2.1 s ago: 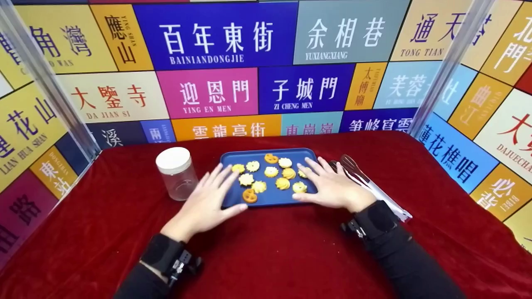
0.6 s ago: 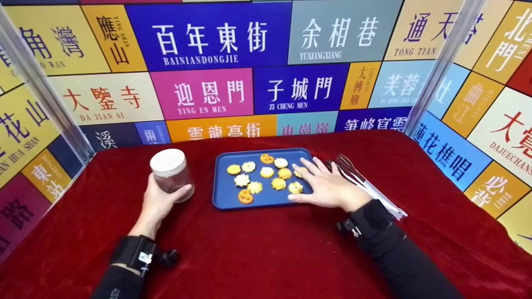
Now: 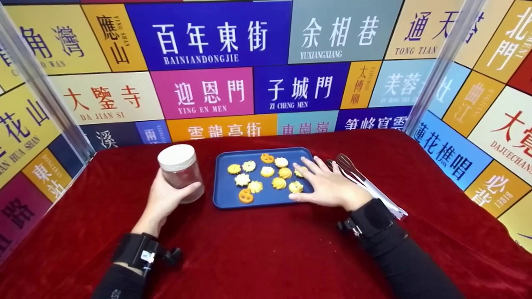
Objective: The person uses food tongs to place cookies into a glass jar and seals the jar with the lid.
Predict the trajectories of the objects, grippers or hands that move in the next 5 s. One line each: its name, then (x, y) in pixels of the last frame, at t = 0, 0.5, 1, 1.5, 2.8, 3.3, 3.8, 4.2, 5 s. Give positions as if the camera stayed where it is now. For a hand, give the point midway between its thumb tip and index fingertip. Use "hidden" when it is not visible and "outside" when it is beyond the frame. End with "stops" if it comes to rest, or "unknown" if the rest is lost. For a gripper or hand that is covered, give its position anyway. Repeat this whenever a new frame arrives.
clear glass jar: (183, 180) (217, 184) (253, 207) (269, 225) stops
white round jar lid: (177, 157) (211, 160) (251, 180) (269, 201) stops
left hand: (193, 168) (228, 172) (263, 189) (281, 208) stops

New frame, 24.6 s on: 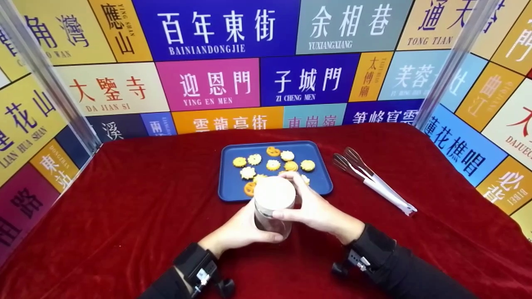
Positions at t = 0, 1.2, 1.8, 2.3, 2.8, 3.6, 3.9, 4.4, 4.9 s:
white round jar lid: (275, 194) (275, 194) (278, 186) (304, 162) (310, 174) (315, 207) (315, 215) (316, 219) (321, 218)
right hand: (280, 191) (277, 192) (280, 184) (305, 158) (307, 166) (317, 209) (318, 217) (319, 221) (323, 205)

